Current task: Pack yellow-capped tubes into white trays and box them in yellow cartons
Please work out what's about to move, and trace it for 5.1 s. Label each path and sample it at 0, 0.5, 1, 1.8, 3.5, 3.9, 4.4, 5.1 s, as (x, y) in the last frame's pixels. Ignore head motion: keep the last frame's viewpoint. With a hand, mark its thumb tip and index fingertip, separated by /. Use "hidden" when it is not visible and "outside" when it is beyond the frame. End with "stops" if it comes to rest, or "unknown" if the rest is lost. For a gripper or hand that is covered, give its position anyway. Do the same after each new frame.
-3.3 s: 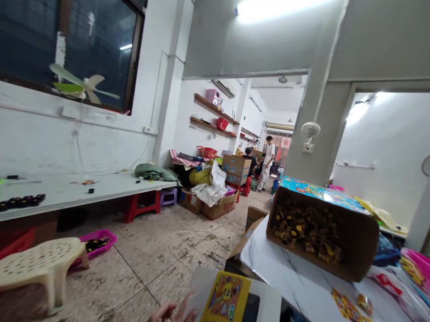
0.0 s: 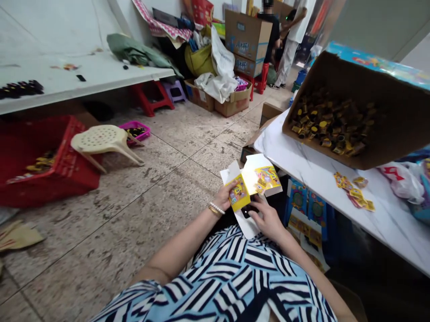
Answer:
yellow and white printed carton: (250, 190) (238, 185) (269, 211) (267, 203) (260, 201) (255, 198) (255, 199) (250, 201)
left hand: (238, 180)/(242, 180) (219, 179)/(223, 176) (234, 203)/(244, 187) (261, 159)/(268, 169) unknown
right hand: (252, 210)/(250, 203) (291, 181)/(286, 177) (305, 218)/(302, 172) (286, 222)/(307, 182) (277, 203)/(268, 190) (271, 196)/(263, 189) (283, 202)/(280, 189) (276, 194)/(287, 177)

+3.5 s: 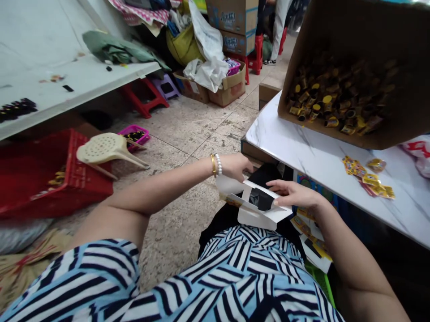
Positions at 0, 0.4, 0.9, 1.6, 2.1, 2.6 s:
yellow and white printed carton: (255, 200) (249, 198) (251, 198) (247, 200) stops
right hand: (274, 202)/(265, 186) (267, 194)/(259, 186) (281, 200)/(278, 185) (274, 190)/(286, 169) (273, 195)/(284, 172) (275, 190)/(283, 171)

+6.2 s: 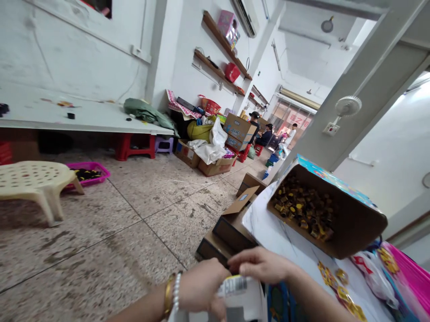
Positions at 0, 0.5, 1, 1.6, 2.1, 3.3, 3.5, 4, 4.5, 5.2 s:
yellow and white printed carton: (235, 300) (248, 308) (247, 302) (246, 307) (250, 309) (254, 310) (253, 308) (251, 311) stops
left hand: outside/(218, 301) (240, 308)/(235, 287) (236, 249)/(239, 242) (233, 302)/(227, 258) (246, 287)/(238, 272) (232, 311)/(239, 299) (235, 314)/(238, 292) (241, 319)/outside outside (243, 311)/(241, 280)
right hand: (241, 275)/(230, 269) (263, 305)/(260, 297) (263, 296)/(262, 300) (256, 299)/(248, 290) (267, 316)/(267, 275) outside outside outside outside outside/(261, 319)

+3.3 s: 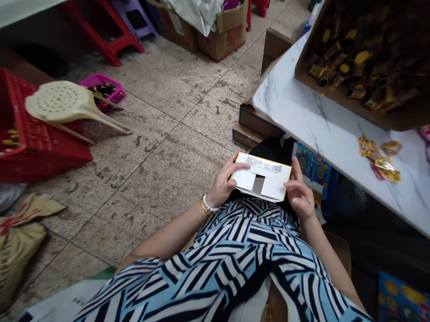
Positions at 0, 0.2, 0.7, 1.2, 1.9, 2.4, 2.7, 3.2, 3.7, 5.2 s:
yellow and white printed carton: (262, 177) (262, 175) (262, 176) (262, 177) (264, 177) (264, 182) (265, 184) (263, 187) (260, 186) (262, 180)
left hand: (234, 181)/(250, 169) (238, 182)/(249, 165) (250, 182)/(247, 186) (252, 182)/(243, 181) (254, 176)/(252, 157) (252, 173)/(266, 167) (259, 173)/(266, 169) (250, 178)/(269, 172) (251, 177)/(269, 173) (256, 171)/(262, 159)
right hand: (294, 200)/(283, 188) (281, 204)/(277, 194) (279, 184)/(281, 191) (273, 184)/(279, 192) (269, 191)/(272, 180) (264, 199)/(269, 185) (264, 201)/(269, 187) (261, 204)/(265, 192) (260, 203)/(263, 190) (265, 197)/(270, 188)

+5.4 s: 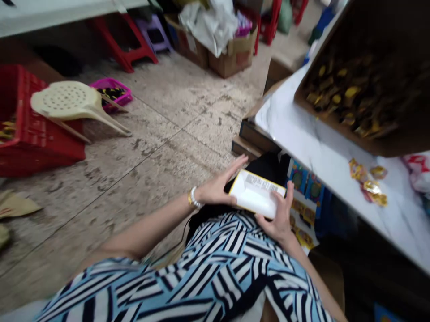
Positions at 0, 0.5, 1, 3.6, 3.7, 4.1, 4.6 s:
yellow and white printed carton: (258, 193) (259, 192) (256, 180) outside stops
yellow and white printed carton: (304, 238) (304, 238) (304, 238) (304, 238) (305, 236) (368, 292) (331, 211)
left hand: (239, 205)/(247, 162) (242, 195)/(244, 159) (237, 181)/(236, 157) (278, 206)/(276, 200) (274, 204)/(273, 198) (274, 201)/(274, 195) (297, 174)/(294, 159)
right hand: (258, 213)/(271, 195) (262, 203)/(283, 176) (265, 195)/(285, 170) unknown

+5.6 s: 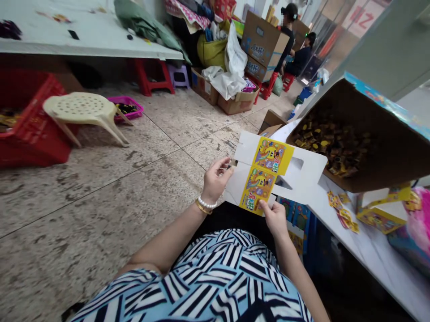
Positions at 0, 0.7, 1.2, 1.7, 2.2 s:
yellow and white printed carton: (267, 174) (278, 185) (270, 188) (276, 188) (267, 187)
left hand: (233, 168)/(230, 158) (255, 180)/(253, 174) (251, 158)/(248, 157) (254, 168)/(251, 157) (246, 162)/(241, 156)
right hand: (261, 201)/(260, 206) (262, 209)/(258, 213) (256, 213)/(253, 218) (257, 211)/(253, 214) (253, 216)/(249, 219)

